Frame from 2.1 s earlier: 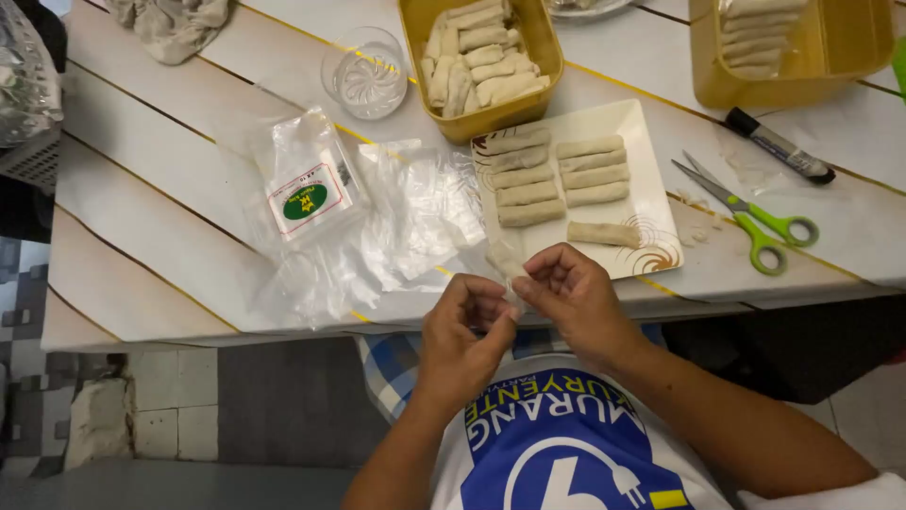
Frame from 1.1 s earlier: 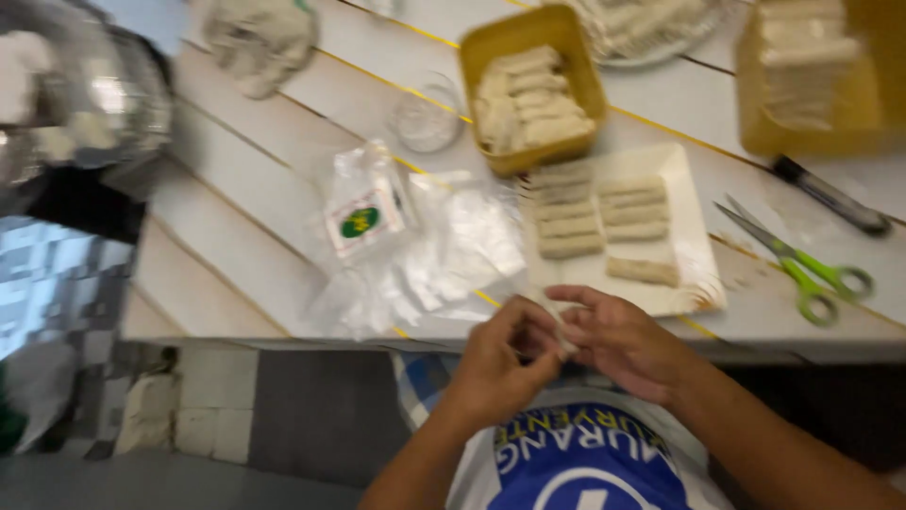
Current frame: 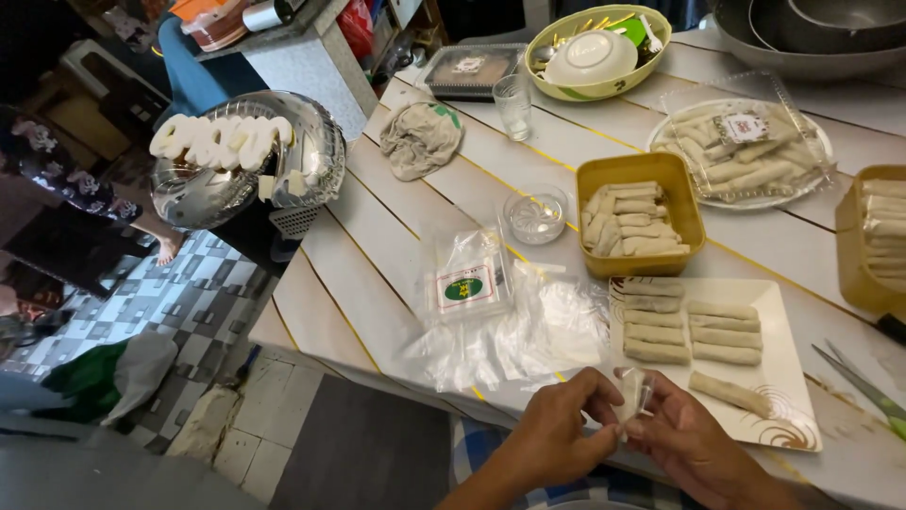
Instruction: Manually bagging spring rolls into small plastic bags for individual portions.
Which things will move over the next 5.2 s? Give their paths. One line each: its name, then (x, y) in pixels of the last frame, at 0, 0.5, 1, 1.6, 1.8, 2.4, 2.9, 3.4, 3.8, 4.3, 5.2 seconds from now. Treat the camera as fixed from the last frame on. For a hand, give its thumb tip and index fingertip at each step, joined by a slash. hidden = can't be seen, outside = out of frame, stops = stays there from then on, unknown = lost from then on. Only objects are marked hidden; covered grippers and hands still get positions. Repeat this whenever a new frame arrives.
small clear plastic bag: (628, 394) (631, 387) (625, 377) (620, 364) (608, 365) (632, 361) (656, 376) (649, 368) (615, 349) (600, 344) (601, 345)
spring roll: (630, 392) (631, 387) (627, 376) (626, 367) (606, 374) (642, 365) (667, 378) (647, 362) (611, 342) (595, 343) (592, 350)
left hand: (615, 431)/(614, 403) (613, 422)/(611, 403) (600, 410)/(601, 404) (607, 393)/(607, 392) (614, 396)/(615, 391) (648, 395)/(656, 397) (652, 377)/(639, 349) (643, 369)/(640, 349) (602, 344)/(593, 328) (586, 354)/(572, 337) (597, 364)/(576, 351)
right hand: (623, 422)/(613, 382) (627, 413)/(621, 374) (620, 399)/(627, 369) (632, 386)/(637, 364) (631, 390)/(630, 363) (650, 383)/(649, 365) (685, 388)/(677, 354) (673, 367)/(670, 333) (649, 367)/(659, 334) (631, 357)/(644, 328) (640, 360)/(638, 339)

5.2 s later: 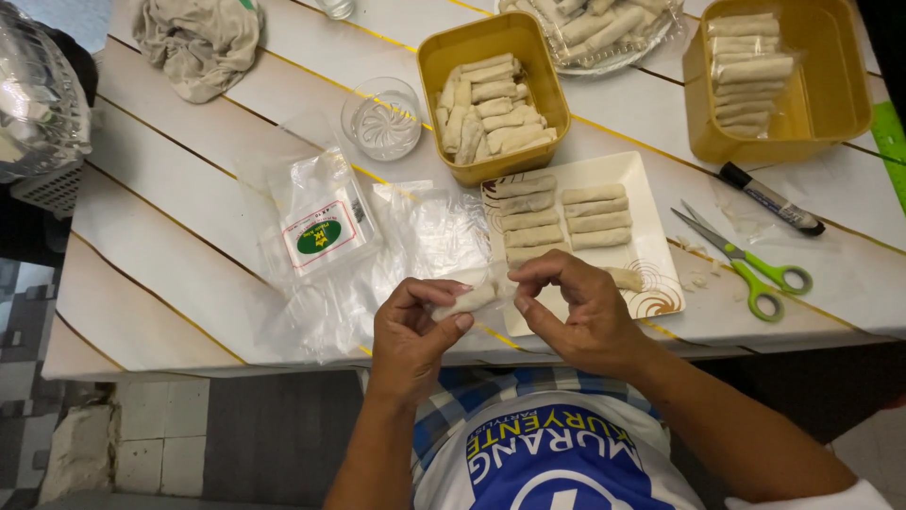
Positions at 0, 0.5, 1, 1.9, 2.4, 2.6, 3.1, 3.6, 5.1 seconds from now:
small clear plastic bag: (474, 292) (474, 294) (475, 305) (467, 336) (473, 326) (471, 322) (462, 316) (458, 313) (443, 300)
spring roll: (466, 300) (463, 301) (469, 315) (471, 338) (480, 331) (477, 326) (463, 318) (459, 316) (442, 296)
left hand: (474, 314)/(449, 304) (467, 315)/(444, 306) (462, 332)/(441, 323) (459, 320)/(448, 313) (465, 316)/(458, 313) (463, 306)/(456, 303) (457, 298)/(444, 267) (452, 299)/(437, 265) (440, 295)/(432, 277)
right hand: (519, 300)/(512, 278) (508, 309)/(509, 294) (505, 327)/(505, 327) (501, 364)/(503, 356) (480, 312)/(478, 301) (476, 310)/(474, 295) (472, 294)/(471, 277) (466, 302)/(464, 285) (460, 272)/(444, 283)

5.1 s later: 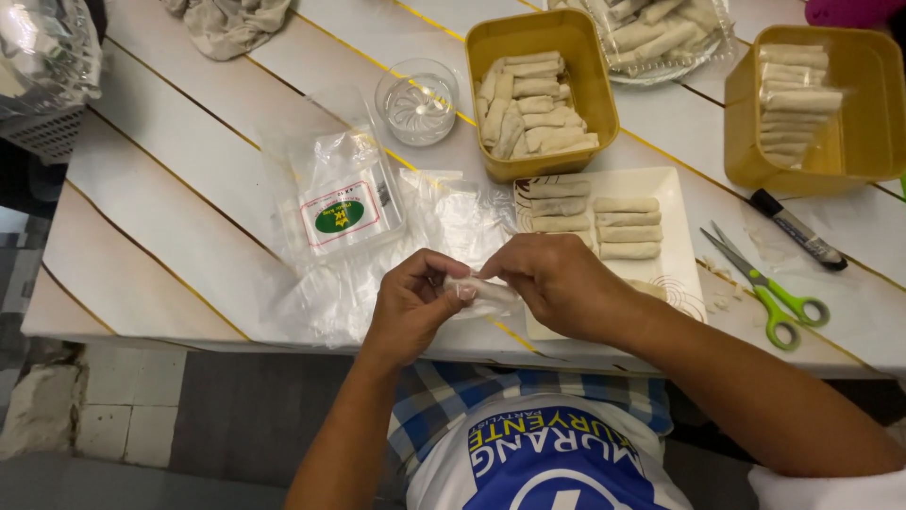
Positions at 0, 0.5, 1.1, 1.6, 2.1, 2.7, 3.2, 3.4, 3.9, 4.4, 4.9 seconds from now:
small clear plastic bag: (481, 296) (492, 292) (489, 283) (494, 293) (482, 299) (480, 297) (499, 293) (520, 300) (563, 302) (570, 295) (570, 295)
spring roll: (481, 292) (492, 286) (493, 271) (501, 290) (486, 298) (485, 300) (499, 298) (515, 305) (548, 309) (558, 306) (558, 306)
left hand: (479, 290)/(470, 271) (477, 284)/(472, 278) (458, 269)/(455, 259) (468, 274)/(463, 269) (460, 266)/(449, 270) (464, 259)/(452, 263) (499, 256)/(492, 246) (523, 257)/(521, 247) (561, 264)/(551, 231) (519, 283)/(508, 267) (549, 257)/(542, 239)
right hand: (504, 270)/(487, 279) (514, 266)/(501, 280) (546, 261)/(548, 274) (554, 313)/(574, 307) (545, 340)/(537, 327) (523, 322)/(541, 304) (532, 318)/(540, 312) (548, 330)/(552, 324) (574, 336)/(579, 335) (623, 332)/(627, 312) (645, 304)/(644, 280)

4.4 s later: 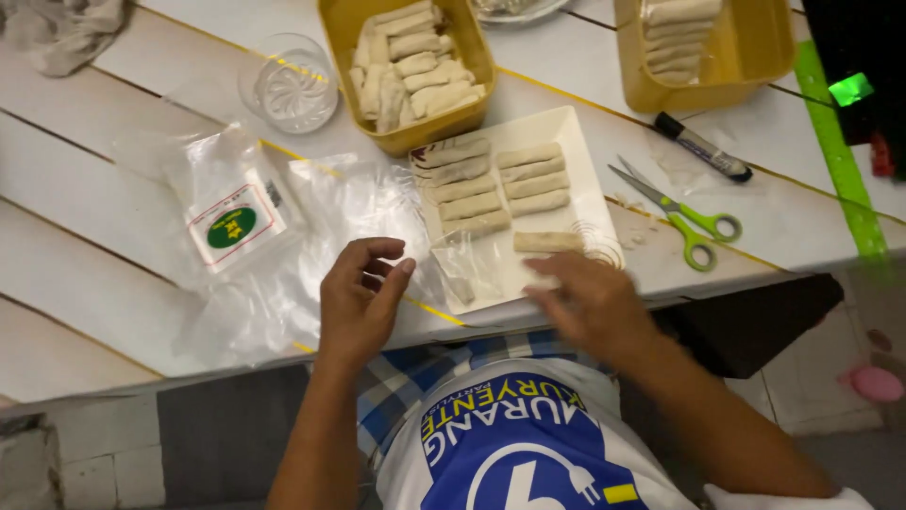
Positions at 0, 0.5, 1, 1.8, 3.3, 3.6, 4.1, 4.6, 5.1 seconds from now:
small clear plastic bag: (466, 269) (466, 269) (466, 269) (466, 269) (470, 251) (474, 246) stops
spring roll: (548, 242) (547, 243) (532, 262) (510, 264) (511, 249) (520, 245) (496, 258) (479, 253) (476, 247)
left hand: (413, 263)/(400, 248) (433, 230)/(424, 212) (431, 242)/(421, 227) (497, 297)/(473, 287) (484, 289)/(505, 277) (488, 276)/(501, 277) (488, 291)/(500, 294) (480, 293)/(494, 286) (470, 265)/(493, 248)
right hand: (528, 291)/(528, 269) (554, 255)/(550, 230) (539, 278)/(536, 253) (519, 282)/(523, 258) (526, 264)/(530, 248) (533, 258)/(536, 242) (506, 272)/(515, 258) (501, 270)/(500, 253) (507, 263)/(500, 246)

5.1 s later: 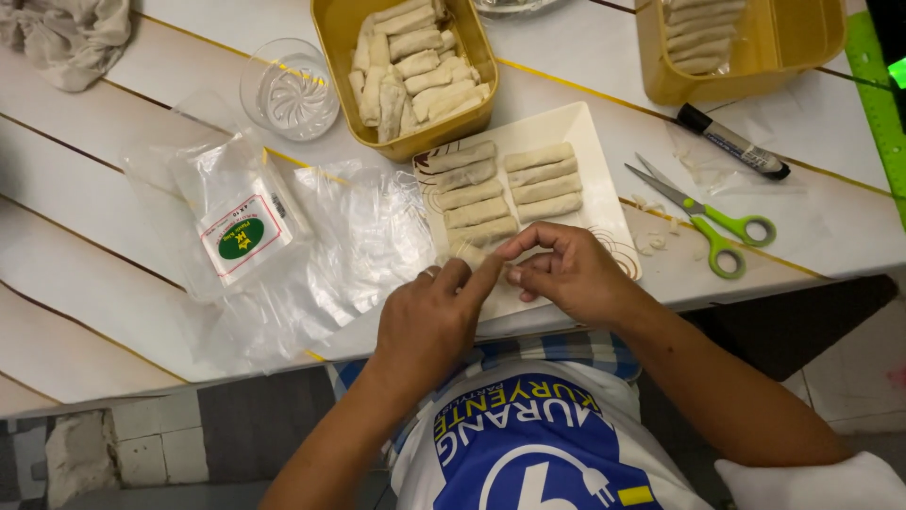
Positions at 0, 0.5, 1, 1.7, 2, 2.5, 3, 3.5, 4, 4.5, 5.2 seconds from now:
small clear plastic bag: (478, 266) (484, 272) (480, 299) (460, 315) (456, 343) (483, 326) (493, 312) (497, 306) (494, 315) (486, 335) (488, 302)
spring roll: hidden hidden hidden hidden hidden (483, 309) (491, 317) (489, 313) (488, 320) (491, 339) (517, 307)
spring roll: (478, 259) (483, 261) (474, 273) (458, 293) (451, 303) (478, 293) (496, 290) (497, 289) (499, 297) (493, 321) (489, 297)
left hand: (469, 283)/(493, 265) (473, 285)/(487, 292) (476, 287)/(472, 287) (454, 313)/(447, 311) (438, 330)/(434, 325) (461, 296)/(463, 284) (478, 293)/(477, 287) (475, 282)/(467, 280) (476, 287)/(465, 283) (464, 338)/(460, 327) (465, 305)/(463, 301)
right hand: (511, 276)/(503, 257) (500, 277)/(498, 260) (482, 300)/(485, 284) (469, 298)/(467, 300) (464, 299)/(465, 304) (506, 262)/(504, 265) (531, 274)/(531, 274) (535, 309)/(532, 312) (535, 312)/(534, 311) (538, 303)/(535, 307) (522, 303)/(516, 306)

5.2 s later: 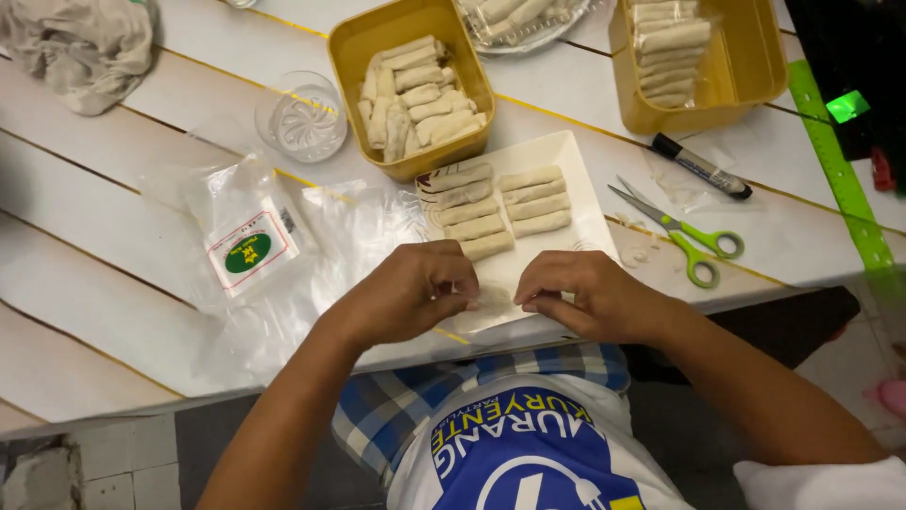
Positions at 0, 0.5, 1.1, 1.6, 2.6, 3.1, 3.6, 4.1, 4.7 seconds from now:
small clear plastic bag: (493, 302) (530, 287) (524, 281) (525, 282) (526, 292) (525, 295) (522, 294) (517, 293) (521, 286)
spring roll: (493, 297) (529, 275) (524, 272) (526, 271) hidden hidden hidden hidden hidden
spring roll: (541, 224) (541, 224) (541, 224) (541, 227) (546, 258) (530, 264) (532, 263) (517, 261) (521, 270)
left hand: (470, 306)/(469, 301) (507, 294)/(509, 295) (496, 283)/(494, 284) (496, 281)/(504, 283) (499, 295)/(507, 294) (502, 293)/(506, 292) (506, 292)/(510, 291) (500, 292)/(501, 290) (497, 303)/(497, 302)
right hand: (523, 303)/(517, 306) (561, 293)/(554, 291) (544, 233)/(546, 215) (541, 239)/(548, 222) (545, 274)/(536, 256) (531, 280)/(526, 272) (527, 295)/(527, 253) (531, 293)/(530, 281) (544, 271)/(544, 270)

